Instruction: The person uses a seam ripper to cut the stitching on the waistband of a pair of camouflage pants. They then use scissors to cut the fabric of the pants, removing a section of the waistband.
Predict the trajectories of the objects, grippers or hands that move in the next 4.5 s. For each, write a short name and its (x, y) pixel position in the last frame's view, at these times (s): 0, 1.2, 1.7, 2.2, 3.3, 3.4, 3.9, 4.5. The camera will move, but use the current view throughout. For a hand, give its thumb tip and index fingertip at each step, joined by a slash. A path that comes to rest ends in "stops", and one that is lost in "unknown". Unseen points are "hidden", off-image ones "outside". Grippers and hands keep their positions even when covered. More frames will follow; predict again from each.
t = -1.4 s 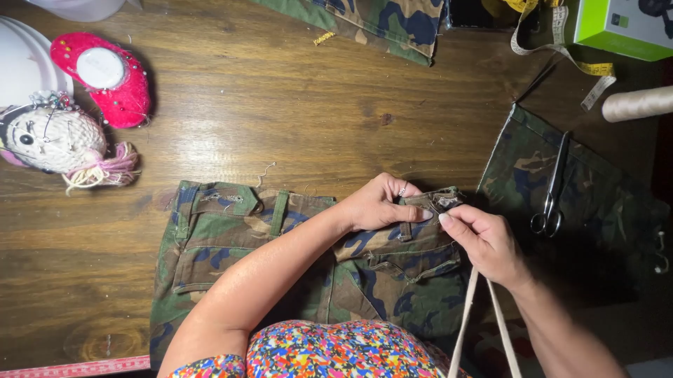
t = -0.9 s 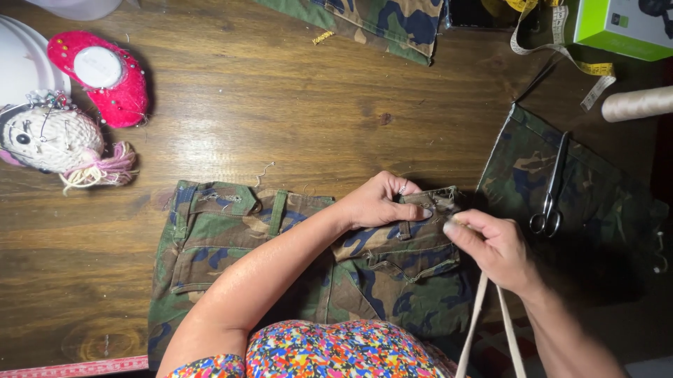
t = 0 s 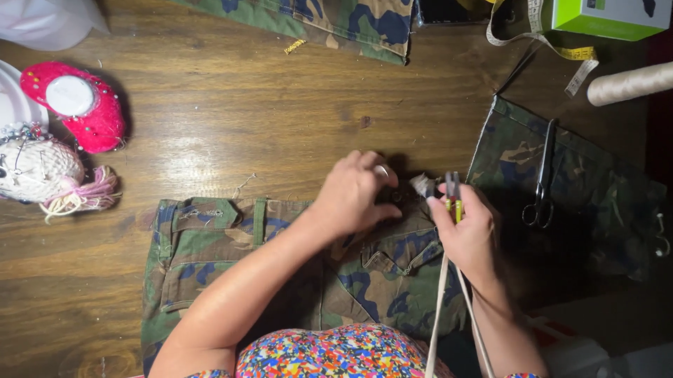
camouflage pants: (324, 289) (318, 293) (322, 293) (327, 290) (333, 265) (325, 274) (318, 275) (286, 269)
yellow thread snips on a cord: (453, 200) (417, 280) stops
metal scissors: (544, 181) (544, 181) (544, 181) (544, 181) (544, 181) (544, 181) (544, 181) (541, 194)
left hand: (392, 214)/(392, 185) (396, 228)/(391, 202) (417, 218)/(414, 196) (429, 184)/(428, 175) (267, 279)/(249, 236) (278, 274)/(266, 220) (240, 243)/(241, 215) (213, 247)/(220, 241)
right hand: (432, 199)/(444, 188) (443, 190)/(441, 192) (467, 188)/(492, 174) (432, 197)/(448, 178) (416, 196)/(425, 202) (420, 200)/(430, 207) (322, 217)/(330, 205) (537, 246)/(552, 241)

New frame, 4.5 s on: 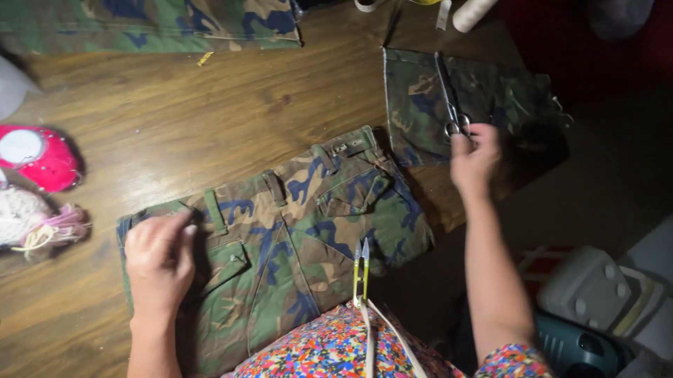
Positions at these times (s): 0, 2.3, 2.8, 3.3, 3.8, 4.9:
metal scissors: (451, 105) hidden (410, 101) stops
cut-off camouflage pant leg with drawstring: (471, 110) (402, 168) (322, 226) (319, 222) (312, 248) (307, 215)
left hand: (182, 228)/(185, 218) (276, 242)/(271, 206) (233, 247)/(192, 237) (242, 225)/(225, 219) (234, 273)/(214, 260) (222, 188)/(202, 189)
right hand: (457, 139)/(465, 129) (400, 85)/(395, 49) (303, 185)/(306, 176) (307, 184)/(307, 175) (307, 218)/(306, 215) (282, 167)/(290, 156)

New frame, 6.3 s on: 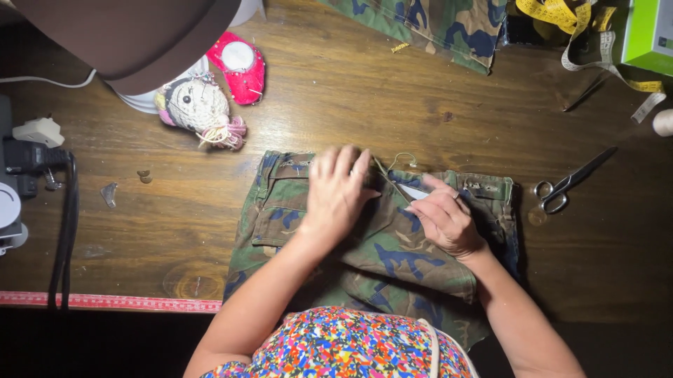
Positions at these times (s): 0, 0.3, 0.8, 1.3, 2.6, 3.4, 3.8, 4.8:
cut-off camouflage pant leg with drawstring: (405, 247) (403, 265) (400, 243) (403, 240) (391, 238) (395, 236) (394, 230) (591, 240)
left hand: (372, 197)/(368, 152) (372, 215)/(363, 210) (372, 177)/(363, 172) (369, 168)/(363, 168) (356, 238)/(354, 210) (393, 230)/(366, 169) (379, 256)/(375, 235) outside
right hand: (405, 204)/(408, 203) (425, 219)/(426, 225) (424, 181)/(435, 185) (418, 175)/(429, 180) (388, 272)/(391, 231) (402, 223)/(431, 182) (393, 257)/(393, 233) (657, 250)/(671, 253)

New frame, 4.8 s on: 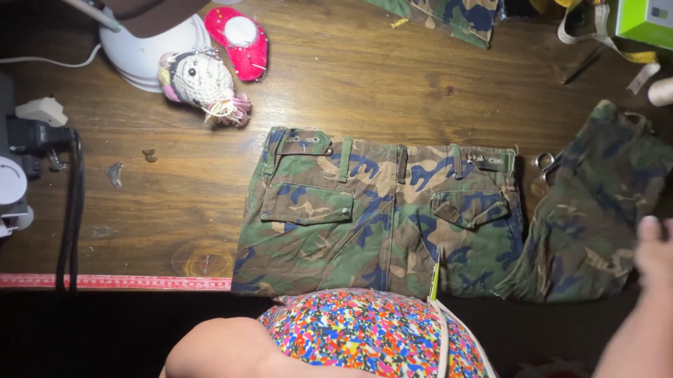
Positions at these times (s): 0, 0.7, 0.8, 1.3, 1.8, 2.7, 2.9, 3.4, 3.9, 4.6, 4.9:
camouflage pants: (384, 223) (384, 223) (381, 221) (380, 204) (384, 212) (375, 210) (372, 211) (365, 205) stops
yellow thread snips on a cord: (435, 278) (443, 243) (430, 197) (393, 116) (391, 94) (367, 112) (352, 99) (347, 91) (351, 88) (360, 101) (359, 91)
left hand: outside/(496, 326) (376, 202)/(372, 180) (374, 177)/(365, 142) (394, 154)/(388, 150) (393, 178)/(386, 180) (395, 189)/(397, 173) (394, 190)/(398, 171) (387, 187)/(390, 172) stops
right hand: (650, 217)/(664, 220) (440, 256)/(437, 276) (430, 227)/(422, 233) (410, 199)/(411, 220) (413, 193)/(420, 216) (411, 187)/(393, 214) (407, 187)/(395, 212) (402, 193)/(398, 214) stops

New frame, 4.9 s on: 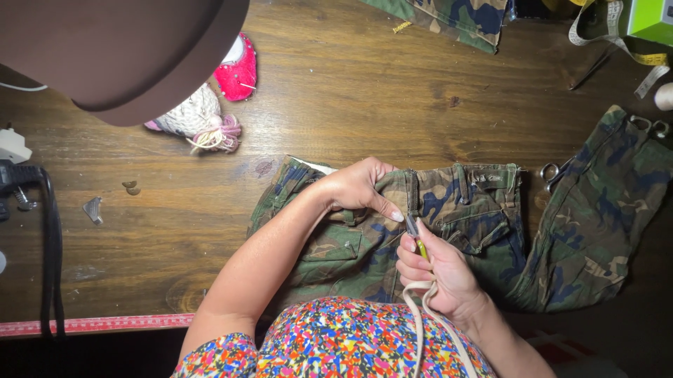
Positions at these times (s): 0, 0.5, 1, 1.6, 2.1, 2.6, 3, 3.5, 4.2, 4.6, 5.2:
yellow thread snips on a cord: (420, 243) (419, 241) (430, 241) (432, 239) (432, 239) (427, 237) (420, 239) (442, 218) (435, 207) stops
left hand: (399, 220)/(402, 203) (400, 217)/(409, 198) (406, 218)/(414, 194) (406, 216)/(414, 191) (406, 216)/(415, 190) (406, 214)/(413, 191) (402, 215)/(406, 197) (404, 201)/(405, 196) (404, 196)/(403, 194) (405, 214)/(407, 192) (408, 207)/(400, 197)
right hand: (417, 223)/(412, 248) (417, 222)/(414, 249) (429, 218)/(417, 248) (431, 216)/(418, 246) (429, 215)/(418, 246) (419, 213)/(416, 243) (418, 217)/(415, 246) (428, 218)/(416, 236) (429, 211)/(433, 230) (424, 206)/(431, 227) (426, 201)/(429, 211)

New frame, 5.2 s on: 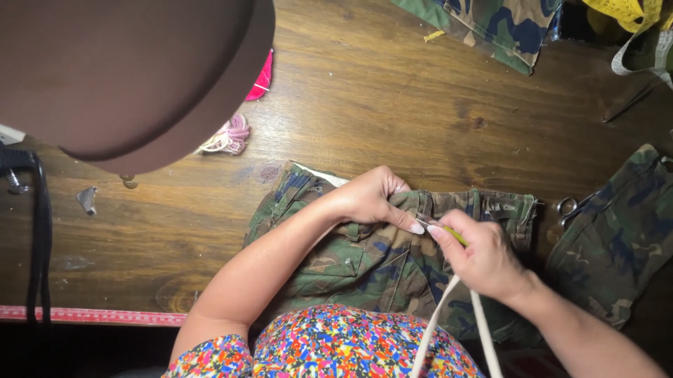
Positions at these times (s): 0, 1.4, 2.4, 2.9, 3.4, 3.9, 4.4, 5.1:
camouflage pants: (394, 268) (395, 261) (395, 262) (390, 277) (352, 233) (311, 226) stops
yellow thread snips on a cord: (447, 231) (454, 210) (447, 231) (507, 254) (488, 261) (468, 269) (447, 245) (468, 242)
left hand: (420, 232)/(412, 219) (417, 222)/(408, 218) (384, 191)/(379, 184) (282, 297)/(231, 292) (367, 90)/(378, 70) (469, 317)/(459, 266) (444, 280)/(440, 268) (450, 258)/(443, 232)
right hand: (439, 229)/(441, 240) (430, 204)/(438, 225) (445, 232)/(443, 243) (486, 258)/(503, 251) (452, 323)/(458, 321) (460, 266)/(448, 257) (449, 251)/(444, 257) (468, 245)/(463, 250)

